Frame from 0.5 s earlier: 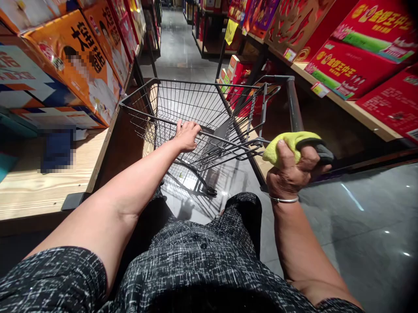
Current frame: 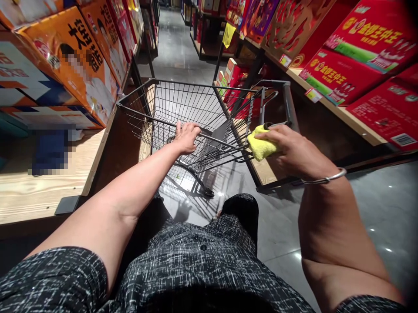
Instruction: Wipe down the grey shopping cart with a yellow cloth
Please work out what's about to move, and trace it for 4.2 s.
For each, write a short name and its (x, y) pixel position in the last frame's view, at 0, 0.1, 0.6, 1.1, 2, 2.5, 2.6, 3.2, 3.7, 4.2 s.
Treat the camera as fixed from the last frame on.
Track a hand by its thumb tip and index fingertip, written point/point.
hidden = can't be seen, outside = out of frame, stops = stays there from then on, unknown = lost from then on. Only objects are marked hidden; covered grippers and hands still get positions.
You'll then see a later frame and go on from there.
grey wire shopping cart: (196, 126) (196, 127) (194, 127) (193, 129) (189, 127) (192, 125) (193, 126) (189, 133) (196, 129) (205, 121)
yellow and grey cloth: (261, 143) (266, 143) (249, 145) (213, 142) (261, 110) (206, 141) (184, 146) (268, 125) (242, 138) (169, 131)
left hand: (193, 145)/(201, 136) (193, 145)/(201, 136) (184, 144)/(193, 131) (177, 144)/(186, 125) (171, 128)/(181, 136) (169, 128)/(181, 135) (169, 128)/(181, 134) (189, 185)/(201, 160) (176, 149)/(186, 120) (142, 104)/(175, 118)
right hand: (269, 150)/(253, 138) (271, 149)/(258, 137) (261, 156)/(244, 138) (221, 149)/(201, 132) (265, 119)/(262, 115) (216, 150)/(207, 143) (196, 153)/(186, 148) (275, 131)/(266, 119) (245, 152)/(235, 134) (168, 154)/(156, 145)

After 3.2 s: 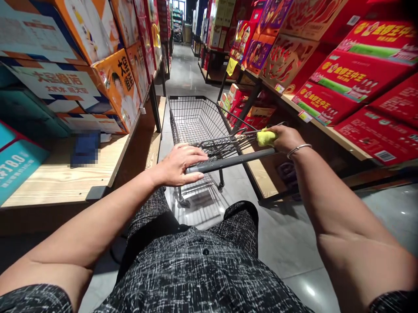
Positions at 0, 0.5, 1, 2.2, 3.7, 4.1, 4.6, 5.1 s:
grey wire shopping cart: (204, 136) (209, 135) (216, 130) (215, 128) (204, 127) stops
yellow and grey cloth: (266, 137) (244, 145) (186, 136) (218, 130) (229, 137) (208, 136) (217, 127) (214, 130)
left hand: (202, 176)/(211, 159) (193, 149)/(201, 129) (173, 115)/(190, 127) (197, 130)/(199, 129) (211, 133)/(206, 143) (199, 121)/(196, 137) (201, 138)/(198, 139) (207, 136)/(200, 142)
right hand: (271, 142)/(264, 132) (247, 156)/(238, 141) (184, 155)/(175, 146) (214, 142)/(208, 136) (222, 145)/(231, 130) (203, 152)/(199, 135) (218, 136)/(212, 126) (217, 138)/(210, 135)

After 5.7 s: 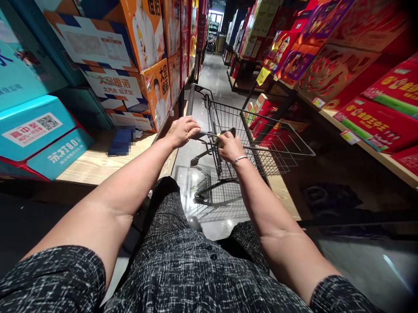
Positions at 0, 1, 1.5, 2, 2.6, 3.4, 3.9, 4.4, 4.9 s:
grey wire shopping cart: (238, 148) (247, 167) (248, 168) (242, 169) (236, 161) (234, 153) stops
yellow and grey cloth: (223, 137) (217, 142) (217, 141) (225, 135) (226, 125) (218, 147) (218, 150) (244, 111) (234, 153)
left hand: (198, 129)/(200, 130) (202, 124)/(193, 113) (198, 125)/(193, 104) (221, 137)/(223, 131) (214, 131)/(215, 121) (202, 124)/(206, 108) (207, 126)/(204, 115) (208, 126)/(205, 116) (210, 126)/(207, 117)
right hand: (220, 148)/(215, 140) (217, 147)/(213, 137) (218, 143)/(222, 132) (215, 142)/(231, 126) (221, 129)/(227, 117) (221, 153)/(213, 149) (221, 157)/(213, 151) (241, 117)/(240, 110) (234, 160)/(231, 152)

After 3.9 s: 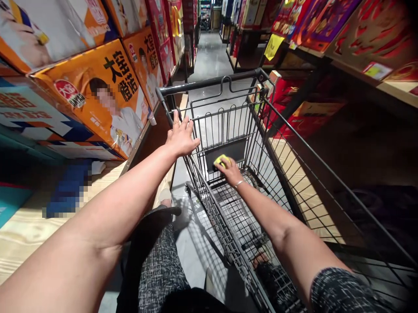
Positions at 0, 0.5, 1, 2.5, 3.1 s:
grey wire shopping cart: (245, 183) (247, 182) (246, 179) (252, 180) (261, 182)
yellow and grey cloth: (221, 162) (253, 105) (244, 162) (207, 194) (211, 188)
left hand: (198, 139)/(193, 121) (200, 140)/(195, 123) (202, 140)/(198, 124) (203, 132)/(197, 117) (202, 130)/(198, 120)
right hand: (226, 171)/(215, 164) (250, 114)/(247, 104) (245, 171)/(239, 162) (204, 194)/(199, 187) (211, 196)/(204, 183)

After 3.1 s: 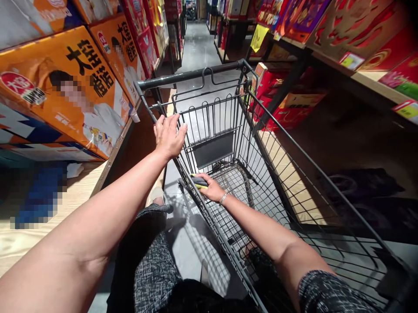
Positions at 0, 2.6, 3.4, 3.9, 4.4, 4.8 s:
grey wire shopping cart: (243, 174) (237, 173) (243, 182) (241, 171) (237, 172) (227, 170)
yellow and grey cloth: (199, 183) (217, 201) (289, 124) (259, 191) (209, 211) (199, 192)
left hand: (184, 124)/(180, 115) (190, 133)/(191, 118) (212, 183)/(220, 176) (211, 161)/(215, 157) (204, 152)/(211, 148) (196, 151)/(201, 140)
right hand: (200, 191)/(192, 179) (224, 208)/(215, 207) (272, 137)/(268, 133) (250, 202)/(247, 190) (206, 213)/(202, 195) (199, 204)/(194, 179)

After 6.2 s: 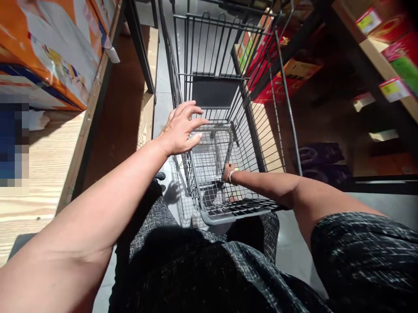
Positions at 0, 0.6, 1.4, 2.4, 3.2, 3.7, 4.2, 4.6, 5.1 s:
grey wire shopping cart: (225, 126) (227, 127) (227, 128) (224, 129) (231, 136) (230, 132) (235, 118) (238, 132) (246, 150)
yellow and grey cloth: (260, 145) (206, 173) (253, 171) (224, 199) (262, 194) (221, 193) (230, 177) (259, 191) (318, 150)
left hand: (201, 137)/(208, 125) (201, 134)/(209, 121) (207, 138)/(214, 127) (214, 157)/(226, 144) (208, 154)/(218, 147) (211, 137)/(217, 132) (213, 140)/(214, 137) (256, 170)/(236, 163) (243, 136)/(238, 107)
right hand: (217, 174)/(221, 174) (206, 187)/(200, 164) (254, 183)/(251, 180) (218, 200)/(218, 197) (280, 199)/(261, 198) (219, 196)/(210, 189) (236, 185)/(229, 159) (259, 198)/(259, 175) (320, 143)/(319, 124)

